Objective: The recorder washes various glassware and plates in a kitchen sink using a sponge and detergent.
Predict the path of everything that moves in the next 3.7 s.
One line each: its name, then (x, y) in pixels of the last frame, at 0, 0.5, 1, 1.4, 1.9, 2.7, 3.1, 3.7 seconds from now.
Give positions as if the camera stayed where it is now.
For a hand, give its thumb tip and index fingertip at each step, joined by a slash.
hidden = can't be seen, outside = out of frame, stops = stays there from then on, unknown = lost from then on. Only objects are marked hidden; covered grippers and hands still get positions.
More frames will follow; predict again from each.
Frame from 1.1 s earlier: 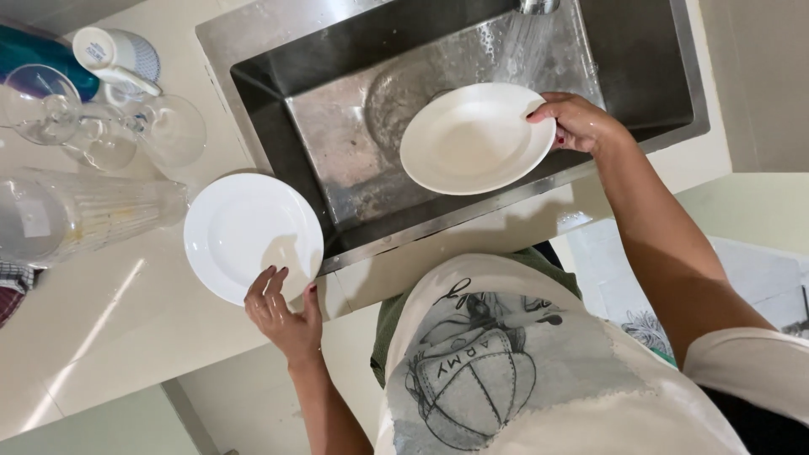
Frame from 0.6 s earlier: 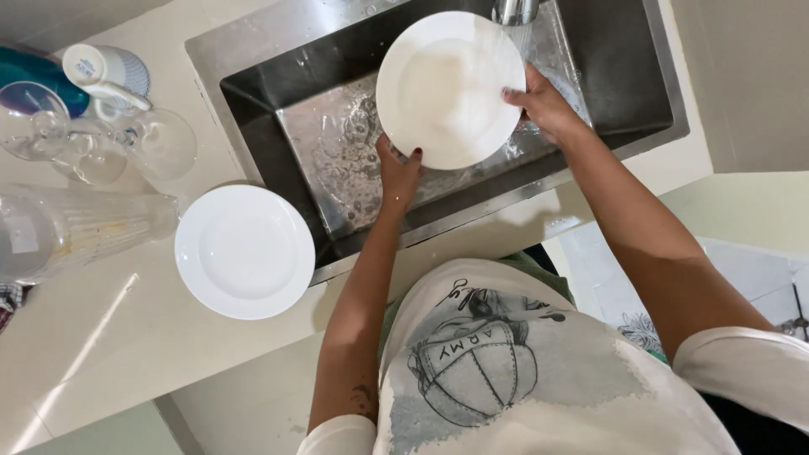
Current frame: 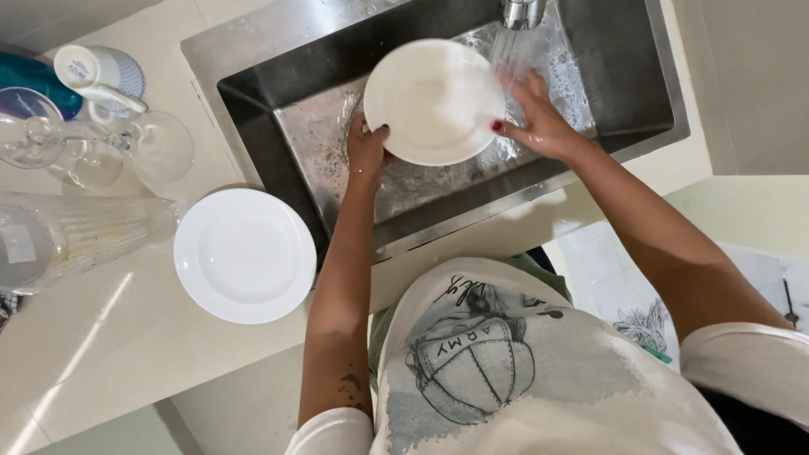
white ceramic plate: (434, 102) (483, 102) (498, 115) (503, 111) (447, 93) (455, 100) (493, 108) (445, 120)
left hand: (385, 125)/(374, 111) (492, 127)/(476, 96) (452, 115)/(436, 82) (440, 120)/(431, 105) (389, 91)/(395, 86) (419, 100)/(420, 109) (466, 110)/(463, 98) (436, 139)/(466, 101)
right hand: (490, 123)/(503, 72) (529, 77)/(522, 88) (557, 89)/(546, 93) (568, 90)/(554, 87) (508, 70)/(492, 70) (474, 94)/(473, 90) (517, 131)/(511, 98) outside

